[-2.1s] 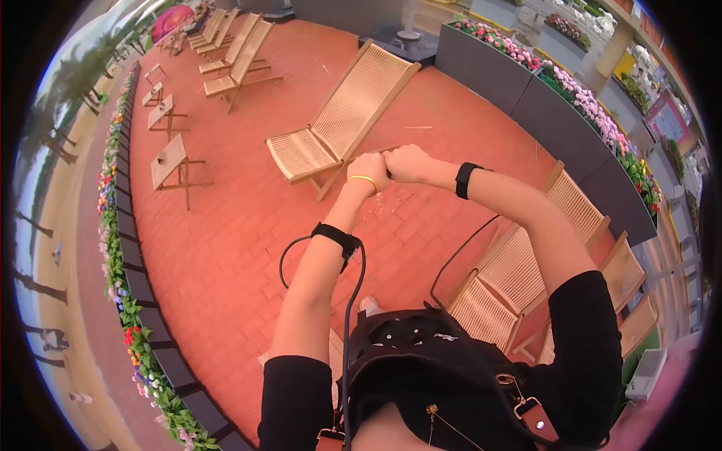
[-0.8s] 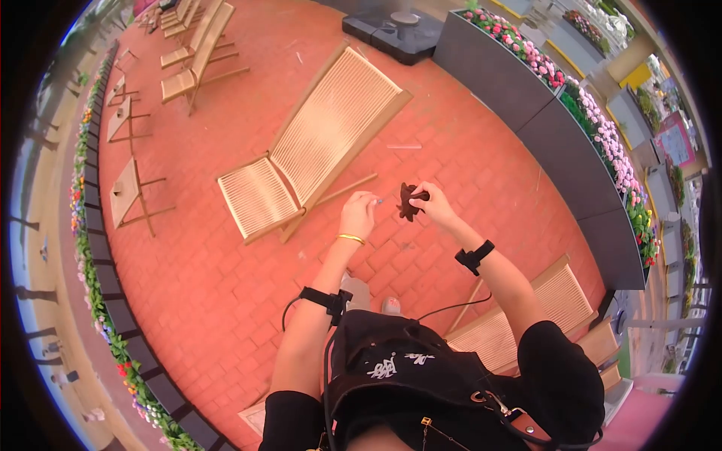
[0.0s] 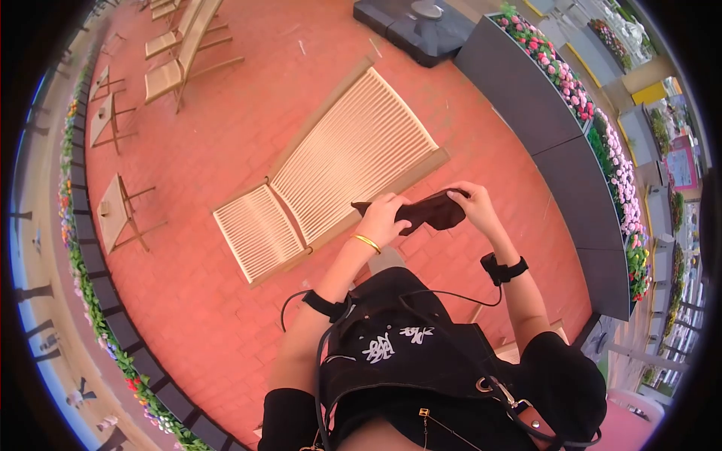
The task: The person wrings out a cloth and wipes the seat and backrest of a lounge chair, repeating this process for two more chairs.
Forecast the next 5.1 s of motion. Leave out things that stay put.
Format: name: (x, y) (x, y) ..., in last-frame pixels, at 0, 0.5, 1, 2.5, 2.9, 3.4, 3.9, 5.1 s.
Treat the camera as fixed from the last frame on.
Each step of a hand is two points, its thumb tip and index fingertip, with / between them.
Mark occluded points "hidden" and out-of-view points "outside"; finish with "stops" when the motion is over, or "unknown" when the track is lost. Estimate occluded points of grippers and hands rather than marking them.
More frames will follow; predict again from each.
dark brown cloth: (426, 211) (412, 150) (332, 220) (307, 235) (359, 189) (372, 149) (307, 214) (308, 221)
left hand: (408, 216)/(409, 201) (345, 186)/(337, 185) (306, 252)/(303, 257) (285, 261)/(274, 266) (250, 263)/(238, 269) stops
right hand: (450, 191)/(446, 188) (416, 161)/(417, 140) (329, 235)/(328, 218) (304, 247)/(294, 236) (367, 195)/(359, 179) (364, 142)/(377, 136) (298, 218)/(304, 206) (305, 239)/(303, 225)

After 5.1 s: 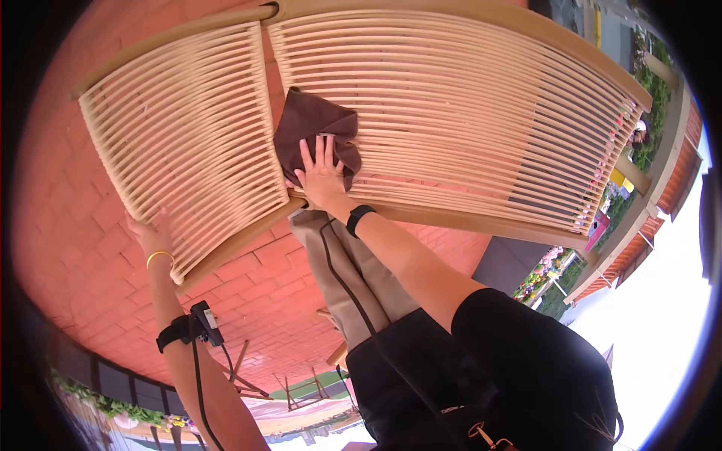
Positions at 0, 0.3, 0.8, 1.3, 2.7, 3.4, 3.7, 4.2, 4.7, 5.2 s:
dark brown cloth: (316, 135) (321, 180) (575, 135) (410, 84) (304, 78) (632, 92) (433, 34) (439, 63) (580, 90) (304, 37)
left hand: (162, 208)/(126, 210) (161, 208)/(126, 209) (161, 209)/(128, 208) (159, 210)/(127, 211) (159, 211)/(127, 210) (153, 171)/(114, 186) (155, 174)/(113, 191) (152, 178)/(112, 189) (146, 177)/(113, 196) (155, 179)/(114, 185)
right hand: (298, 171)/(303, 139) (344, 181)/(333, 173) (614, 171)/(622, 165) (382, 78)/(422, 69) (301, 97)/(314, 79) (626, 92)/(634, 86) (391, 33)/(395, 28) (458, 82)/(438, 63) (550, 77)/(562, 79) (359, 6)/(355, 19)

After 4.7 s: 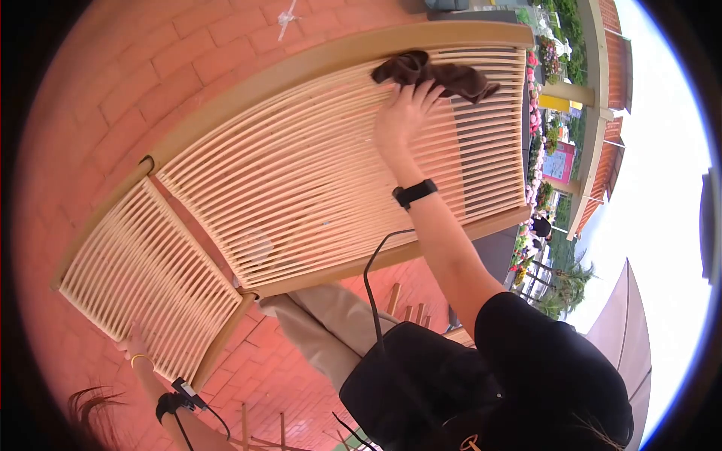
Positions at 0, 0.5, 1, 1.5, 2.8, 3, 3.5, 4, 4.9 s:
dark brown cloth: (435, 77) (169, 197) (157, 187) (509, 109) (360, 171) (235, 249) (174, 377) (225, 320) (168, 319)
left hand: (131, 319)/(114, 340) (137, 321)/(112, 334) (137, 327)/(111, 336) (136, 325)/(110, 334) (139, 323)/(111, 333) (139, 323)/(111, 331) (136, 325)/(111, 325) (156, 365)/(169, 356) (159, 370)/(164, 362)
right hand: (396, 85)/(412, 77) (186, 154)/(194, 157) (163, 189)/(150, 170) (521, 129)/(523, 107) (377, 206)/(368, 181) (261, 282)/(245, 264) (208, 400)/(189, 389) (207, 333)/(217, 312) (164, 343)/(151, 321)

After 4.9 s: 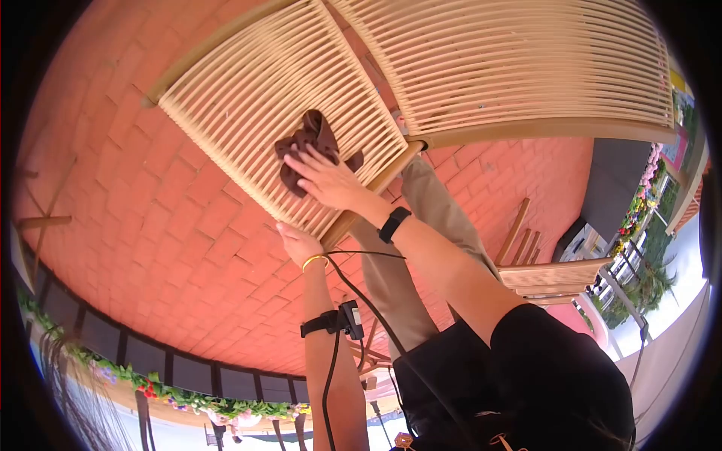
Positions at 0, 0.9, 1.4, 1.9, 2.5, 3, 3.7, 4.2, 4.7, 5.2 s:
dark brown cloth: (312, 152) (318, 99) (307, 52) (212, 129) (182, 136) outside (493, 214) (599, 335) outside hidden
left hand: (278, 222)/(284, 218) (276, 221)/(283, 217) (280, 222)/(291, 219) (279, 222)/(288, 220) (278, 224)/(289, 221) (281, 223)/(292, 222) (262, 291)/(266, 274) unknown
right hand: (298, 183)/(286, 156) (283, 114)/(289, 81) (287, 73)/(300, 41) (224, 168)/(204, 155) (201, 166)/(178, 154) (289, 18)/outside (493, 194)/(468, 182) (622, 341)/(629, 308) outside unknown

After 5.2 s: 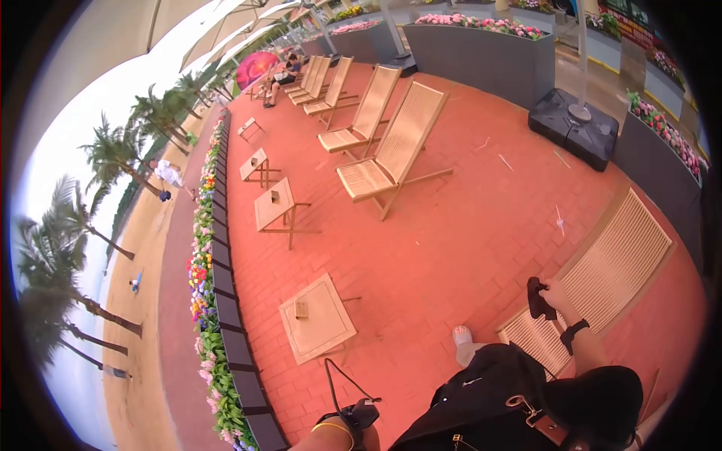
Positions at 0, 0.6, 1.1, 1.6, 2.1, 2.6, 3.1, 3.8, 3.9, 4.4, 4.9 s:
dark brown cloth: (512, 279) (402, 150) (448, 118) (466, 71) (495, 73) hidden hidden (440, 104) (431, 101) (419, 90) (441, 107)

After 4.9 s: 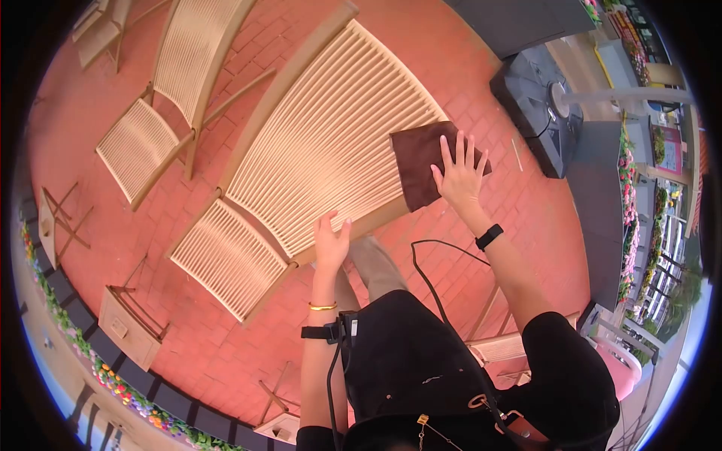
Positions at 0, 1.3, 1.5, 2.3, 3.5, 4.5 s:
dark brown cloth: (434, 163) (430, 165) (328, 198) (413, 141) (426, 119) (286, 239)
left hand: (347, 220)/(335, 211) (249, 312)/(237, 314) (250, 313)/(234, 315) (251, 313)/(236, 313) (221, 275)/(202, 288) (221, 275)/(204, 283)
right hand: (432, 169)/(444, 140) (417, 138)/(441, 125) (313, 185)/(322, 169) (405, 128)/(410, 103) (421, 116)/(421, 86) (289, 254)/(283, 249)

